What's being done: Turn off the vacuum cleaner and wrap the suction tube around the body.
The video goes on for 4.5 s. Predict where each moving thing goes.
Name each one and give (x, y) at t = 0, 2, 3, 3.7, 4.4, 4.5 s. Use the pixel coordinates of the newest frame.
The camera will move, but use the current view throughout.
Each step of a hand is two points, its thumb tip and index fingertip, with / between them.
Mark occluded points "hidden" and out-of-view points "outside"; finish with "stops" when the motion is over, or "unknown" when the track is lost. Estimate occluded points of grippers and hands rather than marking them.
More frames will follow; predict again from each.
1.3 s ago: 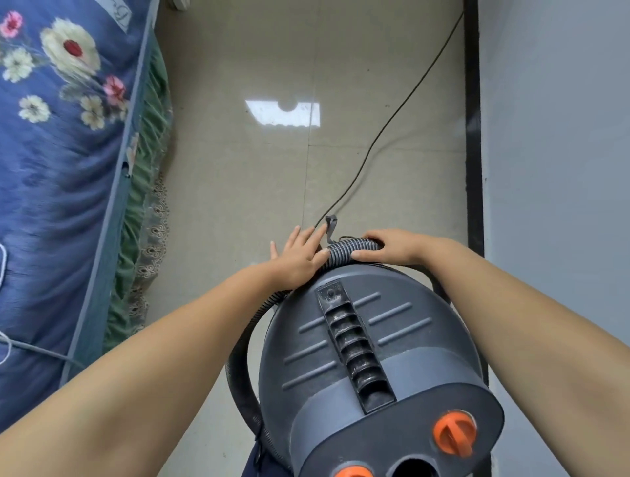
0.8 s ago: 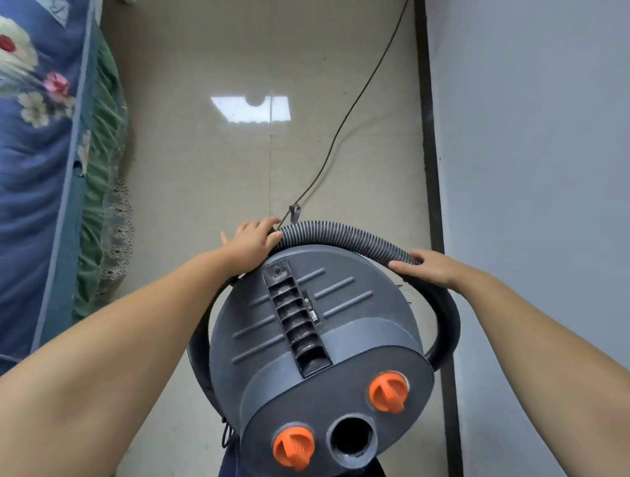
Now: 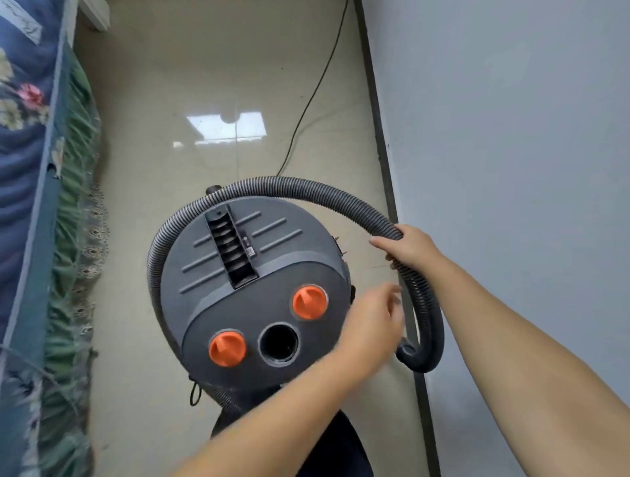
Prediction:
gray ribbed suction hose: (300, 189) (243, 240) (259, 193) (231, 186) (230, 188) (216, 186)
left hand: (392, 301)/(397, 285) (380, 416)/(376, 404) (185, 199)/(184, 188) (228, 194)/(228, 187) (214, 192)/(211, 184) (188, 185)/(191, 179)
right hand: (368, 240)/(379, 243) (368, 408)/(354, 392) (361, 252)/(371, 232) (241, 187)/(242, 181) (256, 190)/(258, 181) (254, 186)/(257, 178)

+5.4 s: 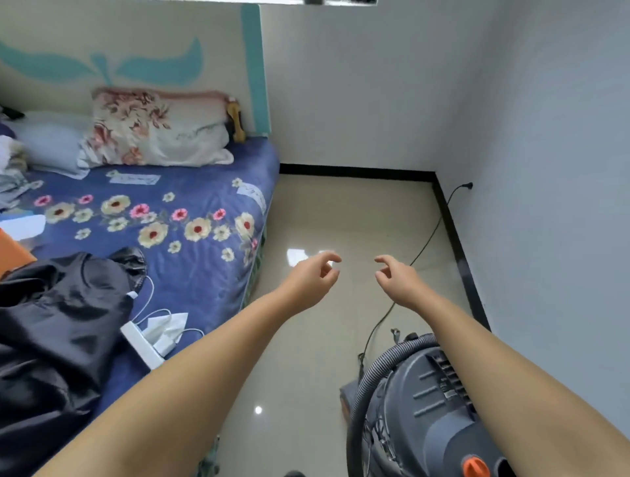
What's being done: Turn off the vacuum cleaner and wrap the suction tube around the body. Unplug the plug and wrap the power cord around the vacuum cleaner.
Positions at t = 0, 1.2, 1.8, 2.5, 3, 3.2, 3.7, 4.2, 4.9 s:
black power cord with plug: (418, 256) (418, 256) (418, 256) (443, 239) (431, 219) (431, 207) (514, 222) (365, 254) (320, 371)
left hand: (335, 268)/(340, 261) (410, 104)/(415, 109) (453, 145)/(459, 149) (467, 192)/(480, 182) (449, 159)/(443, 161) (469, 129)/(462, 130) (502, 95)/(494, 93) (417, 98)/(417, 96) (367, 182)/(357, 173)
right hand: (378, 271)/(375, 259) (429, 133)/(431, 136) (461, 168)/(456, 173) (467, 187)/(463, 189) (490, 133)/(485, 132) (506, 125)/(504, 126) (505, 77)/(487, 77) (428, 77)/(430, 81) (348, 186)/(338, 197)

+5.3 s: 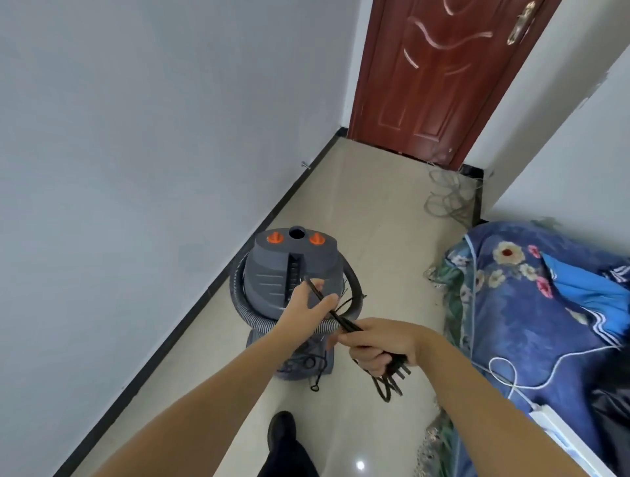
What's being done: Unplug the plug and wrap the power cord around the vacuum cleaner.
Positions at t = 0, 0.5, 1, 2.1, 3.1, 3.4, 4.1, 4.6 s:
black power cord with plug: (359, 339) (342, 284) (320, 276) (303, 268) (341, 193) (364, 179) (431, 164) (479, 172)
left hand: (336, 295)/(330, 289) (276, 275)/(284, 273) (279, 274)/(283, 276) (302, 275)/(299, 253) (338, 190)/(345, 176) (362, 174)/(370, 161) (423, 157)/(439, 148) (475, 165)/(493, 161)
right hand: (334, 335)/(330, 351) (330, 267)/(334, 273) (306, 281)/(316, 284) (308, 260)/(303, 244) (345, 189)/(351, 173) (368, 171)/(378, 158) (430, 157)/(447, 152) (482, 167)/(504, 163)

